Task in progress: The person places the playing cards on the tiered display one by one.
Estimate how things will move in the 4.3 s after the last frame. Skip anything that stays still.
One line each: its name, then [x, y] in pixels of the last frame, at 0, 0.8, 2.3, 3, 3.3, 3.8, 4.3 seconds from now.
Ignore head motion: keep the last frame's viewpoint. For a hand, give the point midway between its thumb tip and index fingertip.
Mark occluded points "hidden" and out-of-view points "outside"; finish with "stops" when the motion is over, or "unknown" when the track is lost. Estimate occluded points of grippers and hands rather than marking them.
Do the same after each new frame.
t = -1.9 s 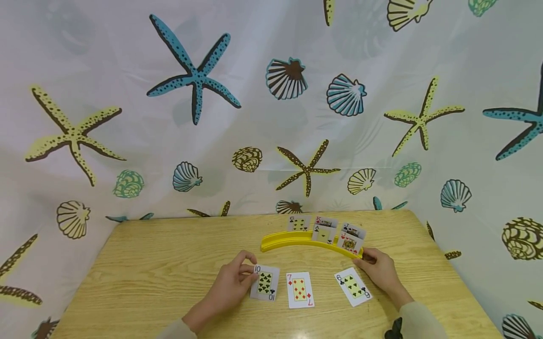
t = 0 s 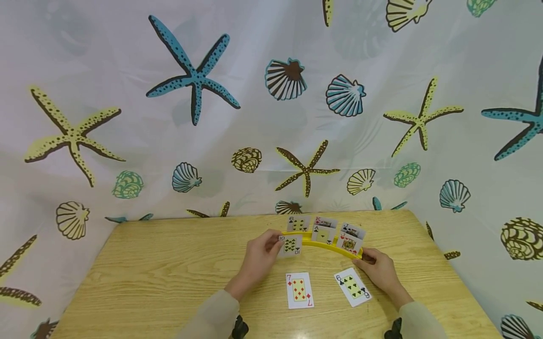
ten of clubs playing card: [290, 245] [297, 234] stops
left hand: [269, 233] [276, 225] [278, 225] [277, 225] [277, 225] [276, 224] [269, 232]

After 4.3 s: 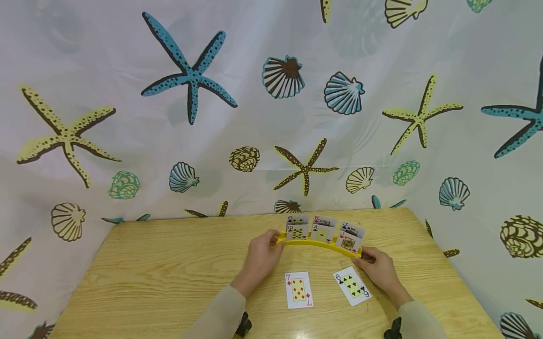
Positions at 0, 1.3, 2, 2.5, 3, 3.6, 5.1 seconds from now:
seven of diamonds playing card: [299, 290] [299, 290] [298, 289] [296, 286] [292, 280] [288, 268] [268, 229]
left hand: [268, 232] [276, 273] [276, 276] [273, 270] [268, 260] [266, 252] [249, 219]

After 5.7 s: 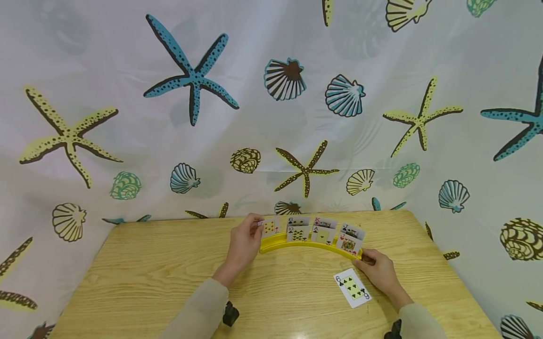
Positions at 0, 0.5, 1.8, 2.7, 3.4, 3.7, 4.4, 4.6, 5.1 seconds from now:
left hand: [252, 218] [253, 220] [254, 220] [286, 236] [318, 268] [322, 272] stops

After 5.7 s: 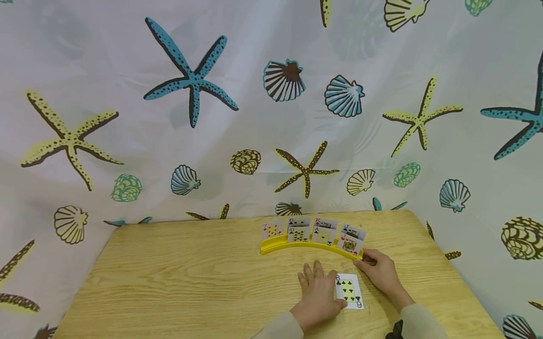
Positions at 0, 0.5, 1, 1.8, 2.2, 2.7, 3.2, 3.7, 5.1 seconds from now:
nine of spades playing card: [349, 291] [346, 293] [348, 299] [347, 289] [338, 279] [325, 269] [313, 262] [299, 255] [274, 237]
left hand: [321, 275] [318, 277] [317, 275] [317, 264] [310, 258] [299, 250] [288, 244] [276, 239] [255, 227]

